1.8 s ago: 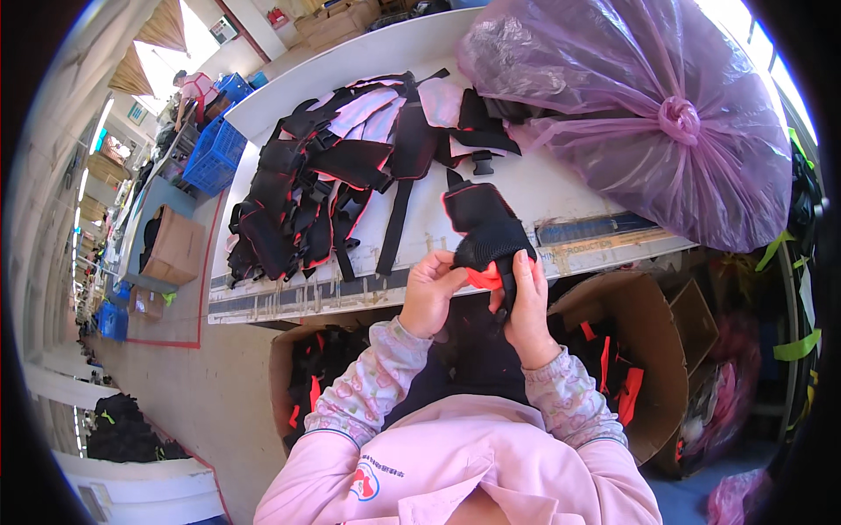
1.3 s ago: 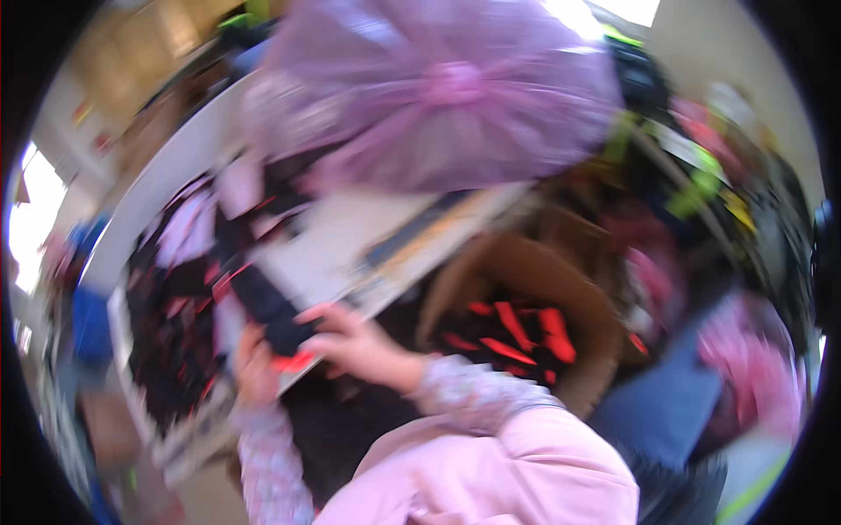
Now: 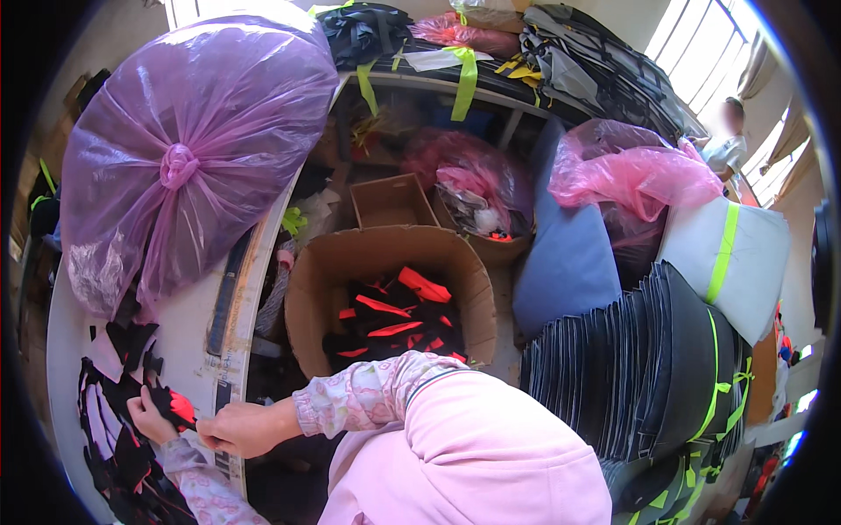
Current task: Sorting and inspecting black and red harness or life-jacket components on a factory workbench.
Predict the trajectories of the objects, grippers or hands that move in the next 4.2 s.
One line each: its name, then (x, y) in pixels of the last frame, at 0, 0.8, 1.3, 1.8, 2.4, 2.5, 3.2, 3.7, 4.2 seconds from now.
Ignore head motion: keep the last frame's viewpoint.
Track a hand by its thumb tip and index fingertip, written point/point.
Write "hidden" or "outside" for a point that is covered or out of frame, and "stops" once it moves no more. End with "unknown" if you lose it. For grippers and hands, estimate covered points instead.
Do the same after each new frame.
black padded strap with red trim: (173, 407) (391, 358) (347, 365) hidden hidden hidden hidden hidden hidden
black padded strap with red trim: (131, 341) (131, 341) (135, 335) (134, 335) (146, 347) (160, 370) (217, 402) (193, 423) (208, 429)
left hand: (143, 387)/(148, 405) (159, 393)/(145, 402) (146, 363)/(149, 366) (173, 388)/(168, 389) (184, 425)/(164, 414) (199, 420)/(175, 403) (225, 420)/(214, 413) (218, 442)/(217, 422) (199, 446)/(212, 438)
right hand: (221, 447)/(218, 443) (439, 372)/(433, 358) (321, 367)/(314, 360) (166, 349)/(151, 337) (170, 374)/(168, 373) (192, 399)/(188, 397) (226, 392)/(217, 391) (224, 405)/(216, 397) (213, 438)/(217, 433)

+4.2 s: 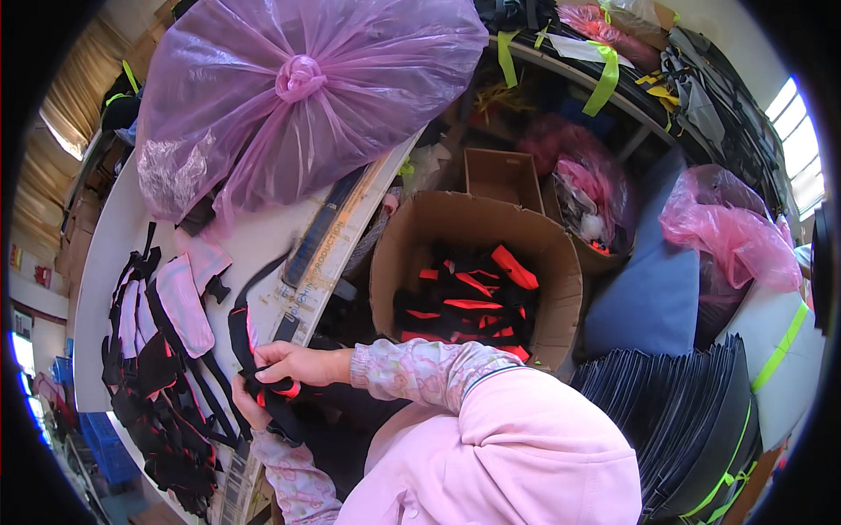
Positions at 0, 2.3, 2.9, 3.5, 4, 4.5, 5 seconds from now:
black padded strap with red trim: (258, 367) (242, 347) (258, 362) (239, 348) (239, 362) (454, 327) (423, 351)
black and pink padded strap with red trim: (184, 304) (184, 304) (184, 304) (184, 304) (184, 304) (189, 307) (160, 350)
left hand: (238, 376)/(255, 370) (217, 368)/(235, 337) (274, 343)/(273, 347) (234, 306)/(234, 319) (169, 312)/(174, 319) (220, 343)/(203, 339) (134, 384)/(131, 368)
right hand: (261, 379)/(268, 374) (282, 296)/(283, 311) (283, 368)/(286, 335) (284, 368)/(288, 349) (399, 377)/(396, 381) (485, 361)/(481, 351) (309, 313)/(282, 279)

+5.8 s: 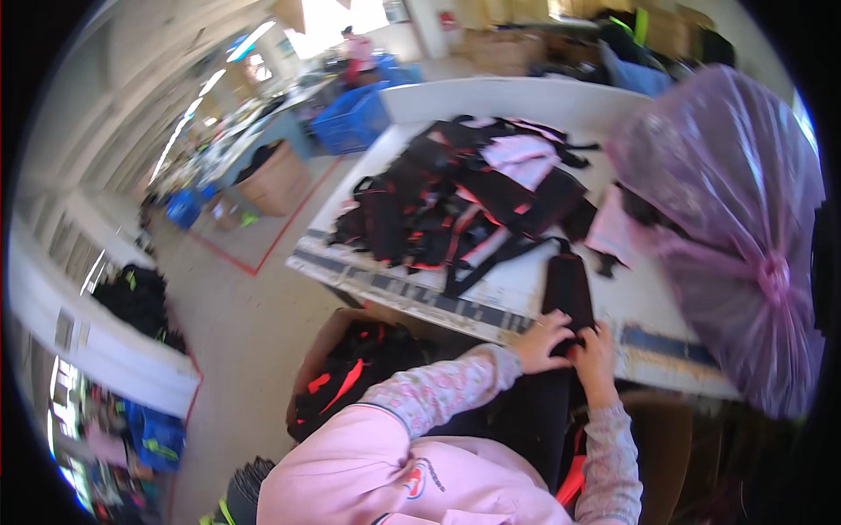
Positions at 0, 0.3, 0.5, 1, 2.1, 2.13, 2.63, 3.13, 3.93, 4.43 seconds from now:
black and pink padded strap with red trim: (568, 299) (564, 305) (562, 307) (573, 313) (574, 340) (575, 341) (551, 327) (582, 346) (557, 322) (579, 484)
left hand: (567, 364)/(572, 334) (562, 343)/(567, 324) (557, 342)/(564, 319) (555, 325)/(565, 322) (545, 323)/(556, 327) (546, 322)/(558, 326) (560, 312)/(563, 321) (589, 326)/(588, 326) (540, 224)/(523, 228) (602, 260)/(581, 263)
right hand: (581, 347)/(587, 335) (578, 335)/(579, 329) (582, 333)/(581, 327) (593, 333)/(593, 331) (610, 341)/(610, 345) (614, 341)/(612, 344) (621, 344)/(599, 331) (589, 350)/(603, 338) (554, 413)/(543, 418) outside

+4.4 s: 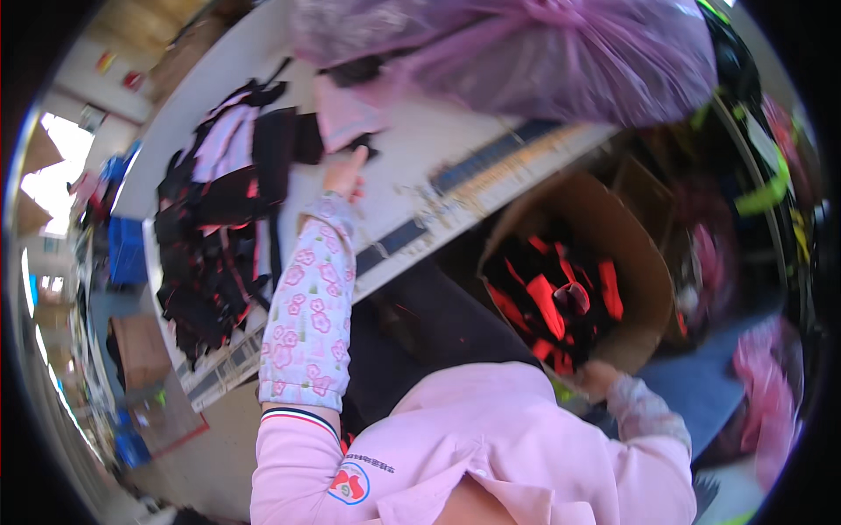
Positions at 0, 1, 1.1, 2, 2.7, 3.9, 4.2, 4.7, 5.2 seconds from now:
black and pink padded strap with red trim: (348, 112) (385, 234) (383, 229) (384, 226) (389, 224) (398, 249) (387, 247) (373, 266) (359, 264)
left hand: (360, 150)/(350, 168) (364, 306)/(361, 292) (395, 305)/(389, 291) (413, 275)/(403, 257) (401, 261)/(383, 247) (373, 254)/(387, 248) (360, 258)/(372, 250) (327, 266)/(346, 266) (309, 258)/(331, 252)
right hand: (576, 385)/(580, 378) (419, 228)/(395, 200) (421, 241)/(401, 215) (435, 275)/(432, 263) (430, 229)/(425, 227) (451, 207)/(417, 205) (445, 213)/(440, 220) (445, 204)/(424, 210) (427, 213)/(409, 218)

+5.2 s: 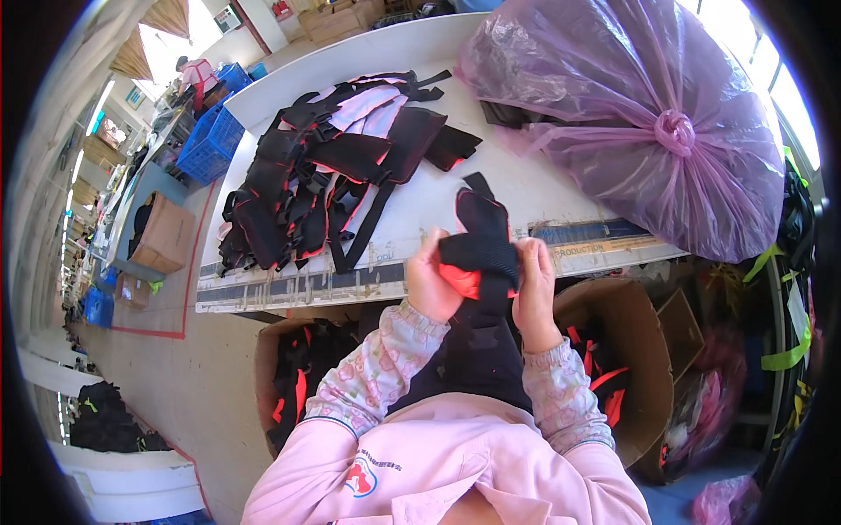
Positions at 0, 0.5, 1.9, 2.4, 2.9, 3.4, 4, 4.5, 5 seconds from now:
black and pink padded strap with red trim: (480, 253) (485, 283) (573, 380) (572, 405) hidden hidden hidden hidden hidden
black padded strap with red trim: (411, 142) (411, 142) (411, 142) (412, 146) (411, 150) (413, 156) (449, 273) (471, 246) (480, 250)
left hand: (430, 232)/(453, 237) (486, 255)/(494, 254) (414, 186)/(397, 170) (388, 191)/(386, 188) (399, 191)/(394, 190) (399, 199)/(397, 196) (399, 230)/(406, 233) (454, 186)/(465, 162) (483, 318)/(485, 273)
right hand: (533, 248)/(518, 246) (492, 283)/(500, 271) (570, 447)/(582, 435) (559, 356)/(563, 343) (508, 334)/(509, 318) (518, 352)/(521, 337) (515, 267)/(521, 240) (487, 276)/(495, 252) (492, 312)/(492, 280)

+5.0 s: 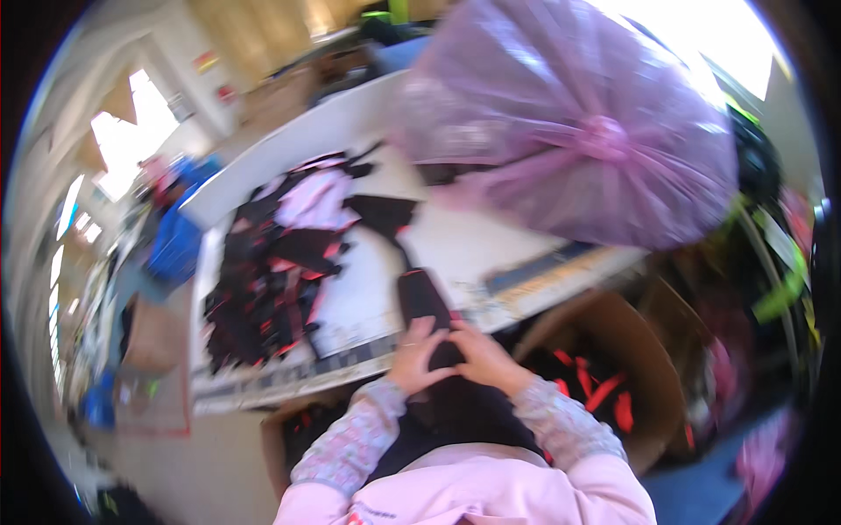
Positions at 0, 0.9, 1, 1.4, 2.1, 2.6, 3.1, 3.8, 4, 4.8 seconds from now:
black padded strap with red trim: (427, 315) (422, 305) (412, 304) (411, 327) (432, 299) (433, 325) (451, 317) (445, 333) (436, 322) (462, 321)
left hand: (451, 374)/(441, 332) (383, 336)/(393, 323) (388, 339)/(401, 326) (377, 331)/(396, 329) (391, 324)/(412, 313) (383, 334)/(406, 320) (415, 309)/(429, 299) (440, 321)/(447, 330) (436, 306)/(441, 319) (341, 219)/(340, 229)
right hand: (456, 367)/(448, 338) (431, 329)/(437, 321) (435, 329)/(442, 320) (414, 328)/(413, 329) (456, 315)/(465, 311) (473, 300)/(477, 304) (483, 313)/(478, 307) (433, 364)/(462, 315) (433, 357)/(457, 311) (555, 437)/(557, 433)

